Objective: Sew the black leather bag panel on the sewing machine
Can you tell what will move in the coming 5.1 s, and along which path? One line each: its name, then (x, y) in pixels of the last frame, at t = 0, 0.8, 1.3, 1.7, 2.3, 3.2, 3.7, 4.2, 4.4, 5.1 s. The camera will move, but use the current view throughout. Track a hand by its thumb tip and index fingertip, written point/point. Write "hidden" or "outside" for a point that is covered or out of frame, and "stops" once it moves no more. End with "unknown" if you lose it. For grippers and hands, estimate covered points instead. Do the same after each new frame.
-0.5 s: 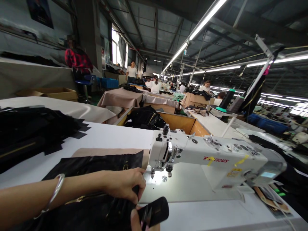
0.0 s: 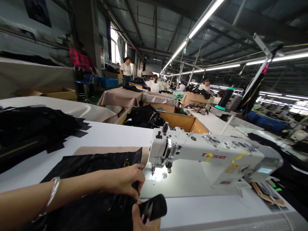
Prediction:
black leather bag panel with zipper: (91, 198) (102, 195) (100, 198) (101, 200) (98, 208) (98, 206) (98, 205) (100, 203) (104, 204) (107, 208)
small thread snips: hidden (158, 188) (160, 187) (163, 187) (166, 187) (161, 188) (161, 187) (159, 189) (157, 190) (151, 195)
left hand: (135, 202)/(137, 197) (146, 182)/(150, 180) (146, 174)/(150, 169) (146, 173)/(151, 169) (149, 180)/(152, 172) (149, 187)/(156, 184) (147, 185)/(158, 181) (145, 184)/(156, 181) (145, 183)/(156, 182) (149, 180)/(150, 177)

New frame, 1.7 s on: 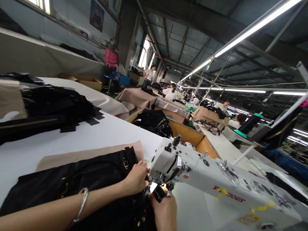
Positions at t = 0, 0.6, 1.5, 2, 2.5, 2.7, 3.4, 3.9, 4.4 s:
black leather bag panel with zipper: (89, 199) (83, 208) (85, 205) (85, 204) (87, 203) (90, 206) (92, 212) (93, 206) (94, 202)
small thread snips: (156, 208) (159, 209) (154, 209) (154, 207) (152, 210) (149, 209) (141, 214) hidden hidden
left hand: (142, 183)/(148, 180) (144, 194)/(148, 184) (141, 202)/(150, 201) (139, 200)/(153, 198) (138, 197)/(151, 199) (138, 196)/(151, 199) (143, 193)/(145, 190) (144, 186)/(144, 194) (145, 186)/(143, 194)
right hand: (153, 195)/(153, 191) (156, 200)/(156, 199) (162, 209)/(151, 191) (163, 208)/(152, 190) (160, 211)/(151, 191) (159, 212)/(151, 192) (150, 213)/(148, 196) (158, 192)/(154, 186) (157, 191)/(154, 185)

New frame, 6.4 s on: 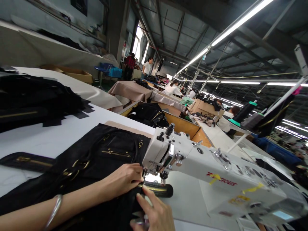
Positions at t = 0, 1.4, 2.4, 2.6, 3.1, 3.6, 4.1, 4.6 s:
black leather bag panel with zipper: (87, 189) hidden (108, 166) (90, 182) (87, 186) (86, 186) (93, 181) (89, 181)

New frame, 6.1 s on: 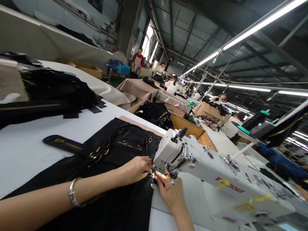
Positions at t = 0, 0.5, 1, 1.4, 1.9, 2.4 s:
black leather bag panel with zipper: (101, 176) (99, 195) (127, 218) (137, 209) (138, 206) (139, 203)
small thread snips: hidden (163, 204) (156, 204) (167, 214) (156, 212) (156, 207)
left hand: (147, 170)/(149, 178) (140, 174)/(146, 177) (146, 187)/(146, 191) (142, 189)/(144, 188) (146, 192)/(146, 194) (148, 188)/(145, 190)
right hand: (159, 177)/(156, 173) (162, 203)/(154, 190) (156, 202)/(148, 186) (180, 208)/(163, 191) (160, 206)/(150, 191) (163, 202)/(152, 186)

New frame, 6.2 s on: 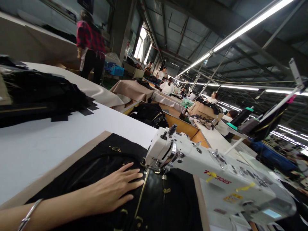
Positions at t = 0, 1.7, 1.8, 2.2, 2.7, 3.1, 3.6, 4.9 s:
black leather bag panel with zipper: (132, 196) (132, 183) (131, 180) (136, 165) (139, 160) stops
small thread snips: hidden hidden (123, 219) (138, 213) (145, 201) hidden hidden hidden
left hand: (129, 196)/(147, 186) (129, 193)/(138, 198) (131, 189)/(139, 195) (137, 177)/(142, 182) (137, 181)/(138, 186) (140, 176)/(139, 187) (142, 177)/(141, 187) (142, 179)/(138, 191)

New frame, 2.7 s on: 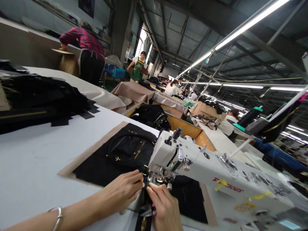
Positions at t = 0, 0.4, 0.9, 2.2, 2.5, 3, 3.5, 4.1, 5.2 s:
black leather bag panel with zipper: (142, 166) (140, 165) (141, 166) (141, 166) (140, 167) (140, 166) (141, 161) (141, 160) (138, 156)
small thread snips: (149, 211) hidden hidden hidden hidden hidden hidden hidden (158, 204)
left hand: (140, 188)/(142, 194) (143, 183)/(143, 195) (145, 184)/(144, 195) (145, 186)/(142, 200) (143, 185)/(141, 200) (145, 185)/(140, 200) (150, 180)/(144, 190) (149, 177)/(145, 186) (136, 180)/(136, 183)
right hand: (157, 197)/(147, 188) (154, 195)/(150, 184) (153, 194)/(149, 187) (155, 194)/(151, 188) (154, 192)/(150, 187) (154, 195)/(150, 192) (154, 187)/(151, 185) (155, 186)/(151, 180) (153, 203)/(151, 189)

